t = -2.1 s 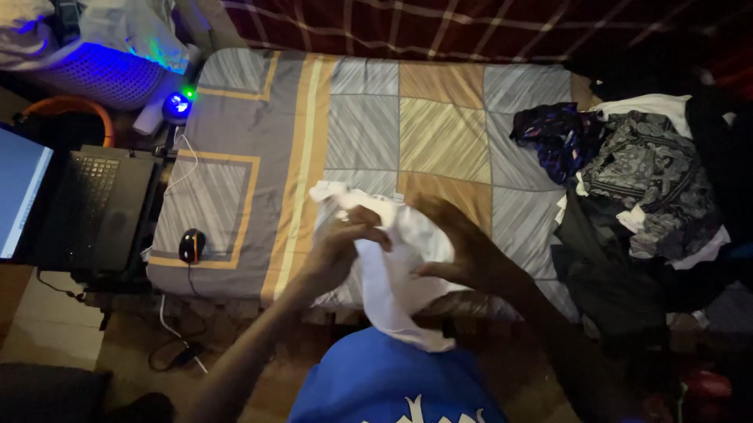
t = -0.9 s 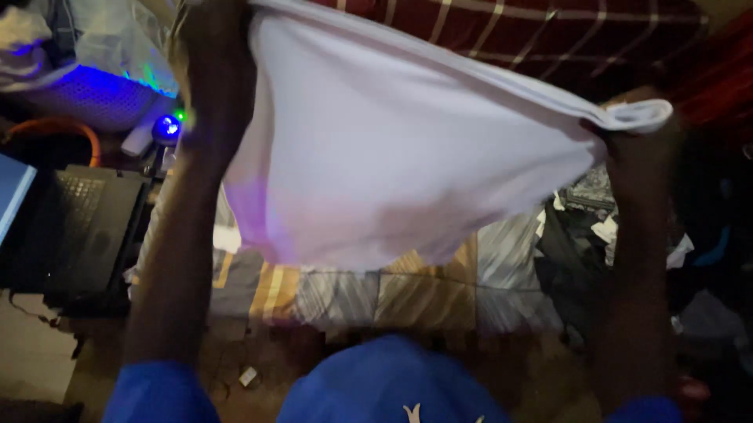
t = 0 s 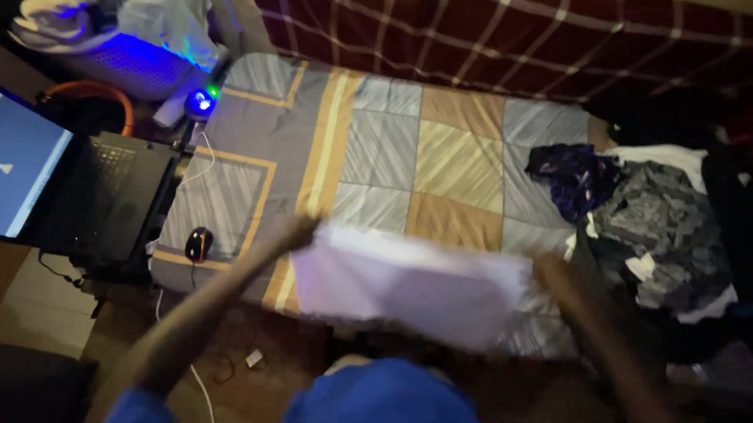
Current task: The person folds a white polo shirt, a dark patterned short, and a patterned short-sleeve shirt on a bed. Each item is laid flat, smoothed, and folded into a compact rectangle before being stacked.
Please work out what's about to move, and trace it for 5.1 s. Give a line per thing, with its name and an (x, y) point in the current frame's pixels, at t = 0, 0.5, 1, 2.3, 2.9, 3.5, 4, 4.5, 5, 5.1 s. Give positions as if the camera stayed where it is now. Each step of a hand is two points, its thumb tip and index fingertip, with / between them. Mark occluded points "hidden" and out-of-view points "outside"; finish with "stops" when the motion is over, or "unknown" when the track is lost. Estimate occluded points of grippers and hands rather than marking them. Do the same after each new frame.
white polo shirt: (412, 282) (477, 81) (402, 214) (401, 183) (402, 194) (423, 201) (426, 198) (431, 213) (429, 208) (431, 207)
left hand: (310, 234)/(318, 225) (262, 9)/(268, 1) (313, 284)/(320, 283) (314, 134)/(311, 134) (317, 134)/(314, 135) (420, 144)/(411, 141) (399, 285)/(385, 275) (382, 315)/(382, 300) (385, 316)/(387, 302) (392, 315)/(390, 300)
right hand: (529, 250)/(541, 255) outside/(747, 69) (497, 313)/(489, 302) (485, 201)/(486, 201) (487, 209)/(487, 211) (491, 210)/(488, 214) (490, 204)/(492, 205) (469, 192)/(471, 199) (436, 144)/(444, 148) (431, 148)/(452, 145)

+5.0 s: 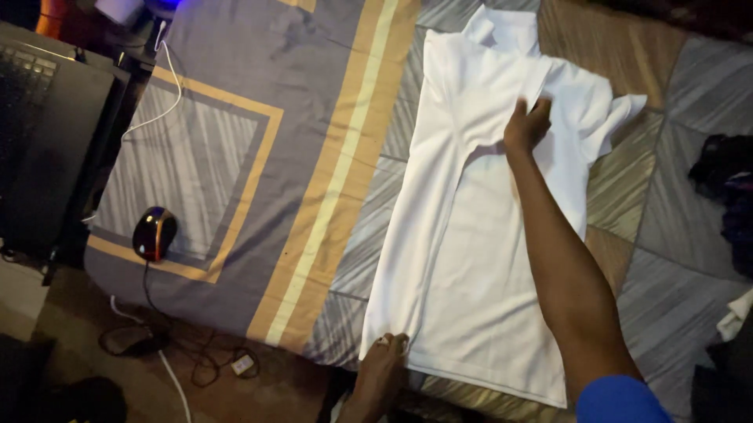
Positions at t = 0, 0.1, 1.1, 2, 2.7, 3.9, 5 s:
white polo shirt: (488, 211) (492, 209) (479, 210) (489, 208) (481, 207) (449, 201) (446, 187)
left hand: (401, 360)/(407, 340) (411, 360)/(411, 338) (413, 315)/(408, 281) (579, 394)/(573, 368) (511, 379)/(508, 365) (465, 68)/(441, 51) (533, 101)/(534, 63)
right hand: (520, 98)/(531, 105) (508, 101)/(546, 100) (614, 115)/(616, 117) (633, 121)/(650, 128) (562, 69)/(589, 52) (429, 213)/(464, 183) (429, 211)/(460, 180)

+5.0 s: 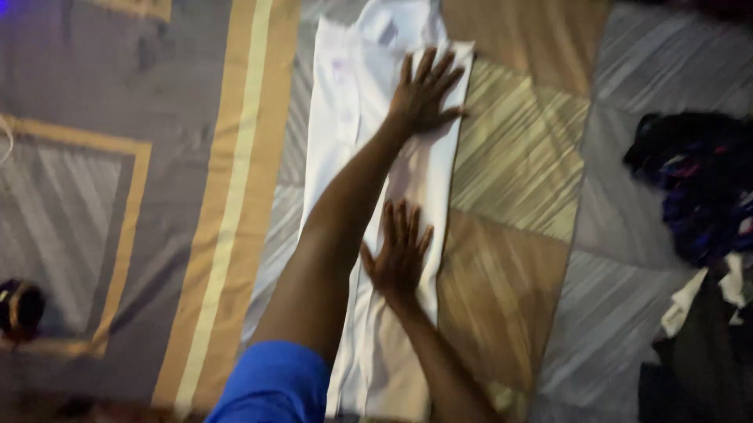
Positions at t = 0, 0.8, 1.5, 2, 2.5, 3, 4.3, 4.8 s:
white polo shirt: (379, 211) (382, 221) (384, 235) (381, 232) (381, 261) (381, 250) (382, 234) (379, 249)
left hand: (463, 110)/(461, 68) (341, 346)/(336, 316) (318, 360)/(302, 344) (312, 373)/(305, 370) (335, 311)/(315, 291) (422, 161)/(425, 132) (454, 147)/(465, 118) (387, 139)/(355, 106)
right hand: (360, 242)/(389, 206) (346, 341)/(372, 309) (422, 370)/(442, 363) (412, 393)/(419, 395) (415, 299)/(434, 285) (397, 237)/(427, 209) (395, 238)/(422, 207) (400, 251)/(426, 223)

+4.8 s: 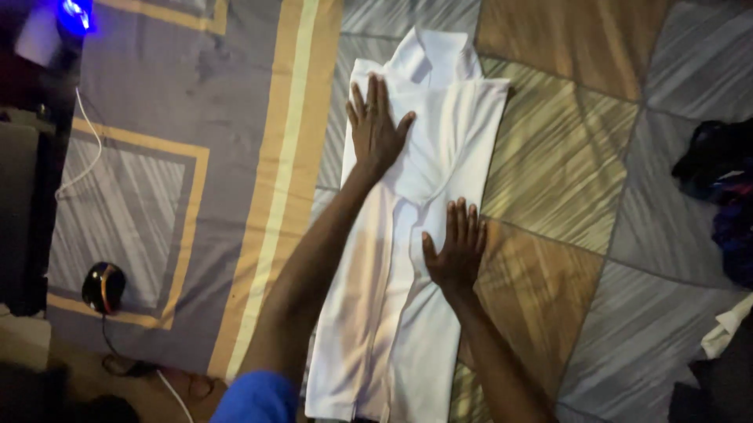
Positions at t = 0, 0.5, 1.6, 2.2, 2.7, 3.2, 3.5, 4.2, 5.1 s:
white polo shirt: (404, 229) (408, 231) (418, 225) (409, 267) (401, 350) (402, 343) (410, 249) (415, 226) (412, 238)
left hand: (414, 113)/(380, 78) (381, 215)/(356, 189) (365, 357)/(378, 345) (354, 377)/(364, 371) outside (361, 360)/(365, 347) (386, 160)/(395, 163) (348, 290)/(335, 282) (338, 303)/(333, 296)
right hand: (424, 232)/(452, 204) (429, 231)/(457, 202) (422, 394)/(403, 366) (432, 412)/(417, 396) outside (461, 408)/(455, 398) (488, 185)/(468, 176) (464, 306)/(483, 294) (453, 322)/(461, 320)

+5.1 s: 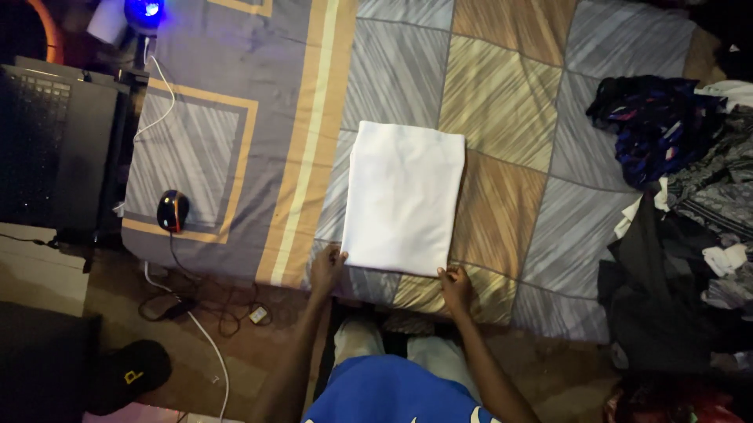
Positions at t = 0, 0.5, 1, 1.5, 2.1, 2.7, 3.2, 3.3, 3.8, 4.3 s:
white polo shirt: (404, 199) (406, 194) (409, 191) (409, 184) (408, 185) (408, 182) (407, 186) (405, 194) (404, 196) (413, 188)
left hand: (346, 252)/(340, 249) (364, 263)/(369, 250) (404, 234)/(406, 210) (395, 180)/(394, 154) (396, 159)/(383, 130) (395, 239)/(396, 202) (369, 265)/(383, 251) (368, 267)/(379, 256) (367, 252)/(372, 240) (348, 220)/(359, 214)
right hand: (440, 268)/(446, 268) (426, 277)/(429, 266) (407, 232)/(418, 208) (415, 181)/(437, 158) (420, 157)/(446, 136) (415, 205)/(435, 180) (420, 271)/(430, 242) (422, 274)/(423, 255) (432, 262)/(426, 245) (475, 240)/(465, 221)

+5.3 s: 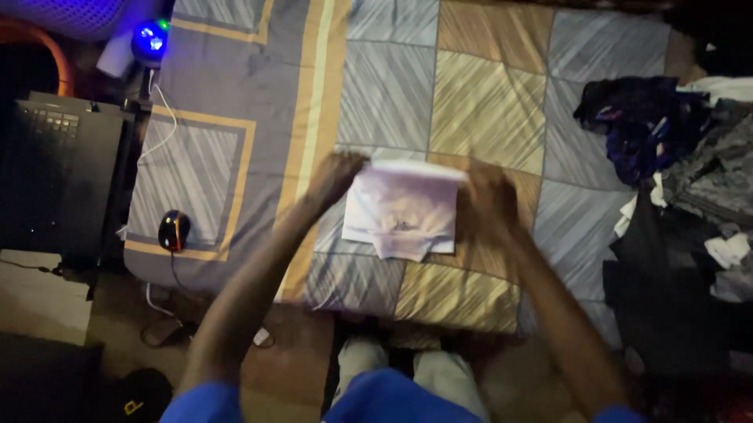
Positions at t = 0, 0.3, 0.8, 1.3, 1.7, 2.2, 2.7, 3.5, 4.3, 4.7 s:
white polo shirt: (402, 209) (402, 222) (405, 229) (405, 224) (402, 229) (408, 228) (387, 233) (226, 233) (207, 241) (207, 241)
left hand: (362, 167)/(368, 159) (350, 250)/(358, 248) (375, 257)/(372, 251) (396, 206)/(382, 181) (367, 207)/(350, 195) (358, 206)/(345, 208) (327, 210)/(318, 207) (158, 223)/(144, 213) (280, 245)/(268, 228) (394, 279)/(392, 251)
right hand: (468, 182)/(470, 174) (452, 262)/(447, 258) (428, 263)/(433, 260) (407, 207)/(434, 184) (425, 211)/(450, 190) (444, 217)/(464, 217) (409, 233)/(417, 225) (251, 241)/(263, 219) (284, 274)/(280, 248) (484, 254)/(497, 248)

